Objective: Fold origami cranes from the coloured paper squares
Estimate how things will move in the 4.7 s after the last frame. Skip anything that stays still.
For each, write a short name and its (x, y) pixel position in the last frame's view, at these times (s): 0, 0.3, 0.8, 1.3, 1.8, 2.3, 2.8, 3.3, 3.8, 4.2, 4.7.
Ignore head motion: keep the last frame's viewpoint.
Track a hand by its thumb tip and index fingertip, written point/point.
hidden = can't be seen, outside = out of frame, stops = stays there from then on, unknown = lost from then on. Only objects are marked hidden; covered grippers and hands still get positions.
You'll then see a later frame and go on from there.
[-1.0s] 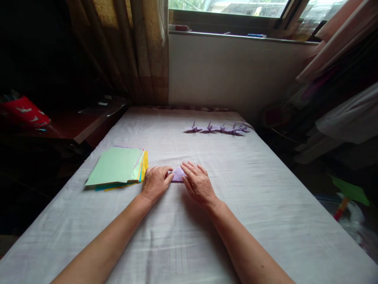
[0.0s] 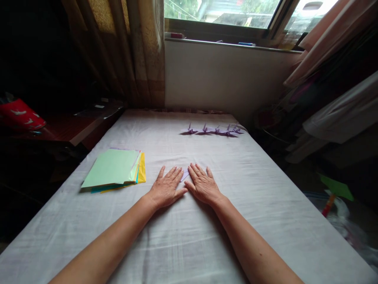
partly folded purple origami paper: (184, 174) (180, 175) (176, 175) (177, 175) (176, 176) (177, 175) (177, 175) (177, 174) (176, 180) stops
left hand: (186, 189)/(184, 173) (173, 197)/(173, 178) (169, 200)/(169, 182) (168, 199)/(169, 182) (167, 199)/(169, 181) (165, 197)/(168, 184) (158, 192)/(164, 183) (170, 181)/(174, 176) (169, 185)/(173, 183) stops
right hand: (185, 181)/(188, 167) (185, 181)/(187, 167) (176, 182)/(177, 167) (184, 182)/(186, 169) (177, 188)/(178, 171) (187, 186)/(190, 171) (190, 188)/(186, 177) (181, 183)/(179, 169) (176, 189)/(178, 175) (179, 184)/(175, 183) (178, 186)/(175, 183)

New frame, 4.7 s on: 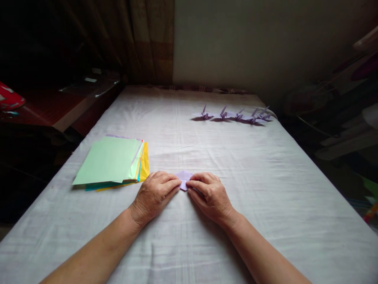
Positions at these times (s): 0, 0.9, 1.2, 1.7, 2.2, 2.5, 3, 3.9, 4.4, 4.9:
right hand: (189, 188)/(185, 184) (188, 188)/(184, 186) (186, 190)/(185, 185) (186, 190)/(185, 186) (188, 189)/(186, 186) (190, 185)/(188, 187) (189, 183)/(189, 187) (189, 180)/(190, 185) (191, 180)/(189, 180) (191, 182)/(192, 183)

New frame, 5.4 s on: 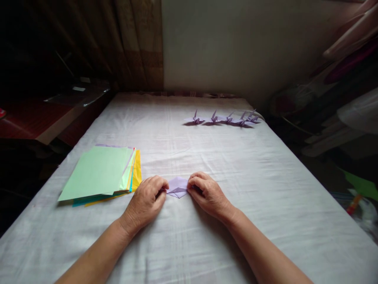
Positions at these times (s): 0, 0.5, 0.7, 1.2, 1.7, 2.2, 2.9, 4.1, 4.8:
left hand: (164, 190)/(167, 192) (177, 200)/(178, 192) (176, 199)/(178, 187) (181, 206)/(179, 185) (170, 200)/(182, 191) (179, 201)/(178, 198) (177, 193)/(175, 195) (173, 193)/(173, 195) (175, 200)/(180, 195)
right hand: (191, 188)/(188, 191) (190, 188)/(188, 187) (191, 189)/(190, 192) (194, 185)/(187, 184) (185, 193)/(182, 193) (185, 198)/(184, 199) (187, 193)/(188, 198) (189, 192)/(189, 194) (186, 200)/(183, 192)

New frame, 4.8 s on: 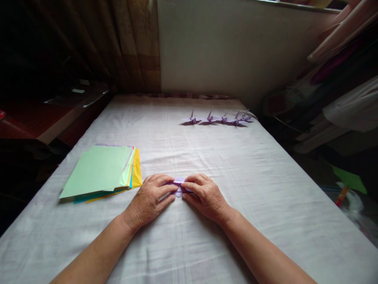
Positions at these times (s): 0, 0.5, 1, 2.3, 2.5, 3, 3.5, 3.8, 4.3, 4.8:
left hand: (173, 194)/(178, 190) (176, 195)/(178, 190) (176, 193)/(178, 187) (178, 198)/(183, 187) (176, 196)/(180, 187) (177, 202)/(180, 188) (177, 195)/(180, 193) (179, 199)/(179, 197) (178, 197)/(176, 197) (175, 192)/(172, 195)
right hand: (183, 194)/(181, 187) (184, 192)/(181, 187) (185, 191)/(181, 187) (189, 181)/(184, 175) (187, 188)/(183, 182) (187, 191)/(183, 189) (185, 195)/(182, 194) (184, 199)/(182, 195) (184, 196)/(182, 194) (186, 189)/(186, 193)

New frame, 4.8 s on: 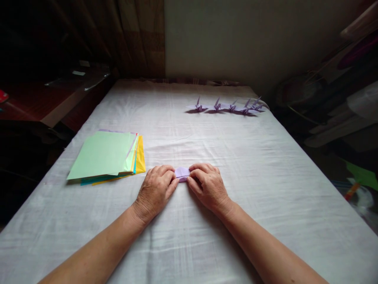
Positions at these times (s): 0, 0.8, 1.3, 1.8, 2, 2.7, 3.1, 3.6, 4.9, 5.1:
left hand: (177, 179)/(175, 182) (176, 178)/(174, 180) (178, 178)/(174, 180) (174, 179)/(174, 181) (172, 178)/(174, 181) (180, 183)/(180, 180) (184, 187)/(182, 176) (181, 183)/(186, 178) (180, 182)/(179, 185) (179, 182)/(179, 184)
right hand: (189, 176)/(189, 180) (190, 176)/(190, 177) (182, 176)/(188, 176) (189, 177)/(192, 176) (193, 177)/(192, 175) (193, 177)/(190, 173) (189, 187)/(187, 189) (191, 184)/(185, 179) (186, 180)/(187, 182) (187, 178)/(186, 180)

